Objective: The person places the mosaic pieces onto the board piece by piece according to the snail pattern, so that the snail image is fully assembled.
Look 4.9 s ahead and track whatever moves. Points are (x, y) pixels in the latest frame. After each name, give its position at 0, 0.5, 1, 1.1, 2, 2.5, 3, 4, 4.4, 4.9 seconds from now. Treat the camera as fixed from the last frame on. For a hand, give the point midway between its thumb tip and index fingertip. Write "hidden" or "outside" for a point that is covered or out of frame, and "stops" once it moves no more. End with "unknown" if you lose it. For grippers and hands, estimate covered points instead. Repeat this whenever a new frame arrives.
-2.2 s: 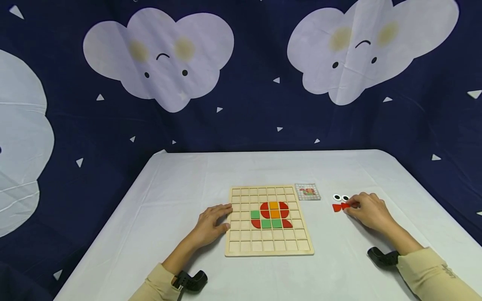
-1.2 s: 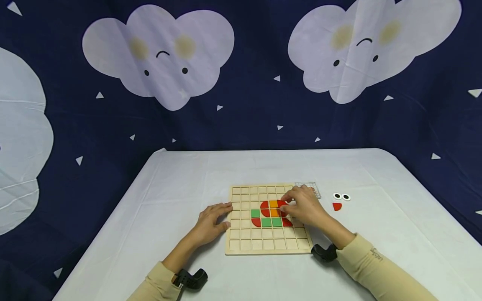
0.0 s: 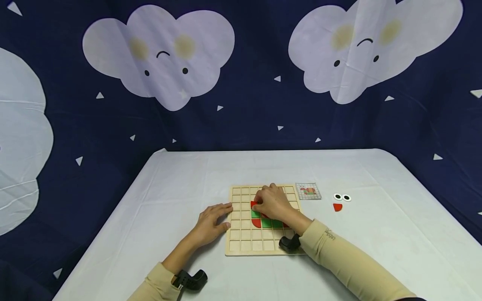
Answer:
red quarter-circle mosaic piece: (337, 207) (337, 207) (337, 207) (337, 207) (337, 207) (330, 210) (332, 210) (296, 202) (263, 202) (247, 203)
right hand: (254, 207) (260, 203) (302, 199) (308, 199) (342, 210) (328, 212) (333, 212) (299, 203) (266, 204) (249, 204)

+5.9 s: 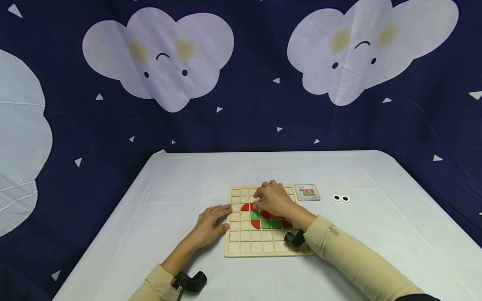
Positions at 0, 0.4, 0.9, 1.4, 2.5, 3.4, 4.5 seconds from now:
round black-and-white eye piece: (345, 198) (345, 198) (345, 198) (345, 198) (326, 194) (263, 196) (253, 197)
right hand: (255, 203) (295, 191) (334, 192) (344, 197) (327, 195) (262, 198) (253, 199)

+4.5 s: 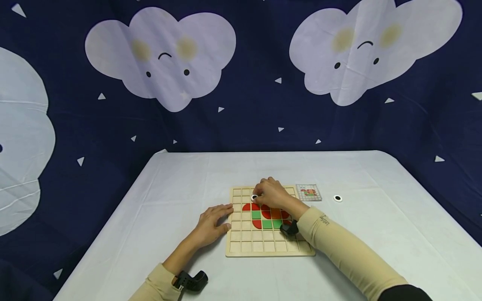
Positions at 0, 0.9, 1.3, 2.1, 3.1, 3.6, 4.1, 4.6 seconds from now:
round black-and-white eye piece: (337, 198) hidden hidden (338, 197) (299, 193) (261, 197) (247, 197) hidden
right hand: (254, 199) (298, 188) (326, 191) (337, 198) (300, 194) (260, 198) (245, 198) unknown

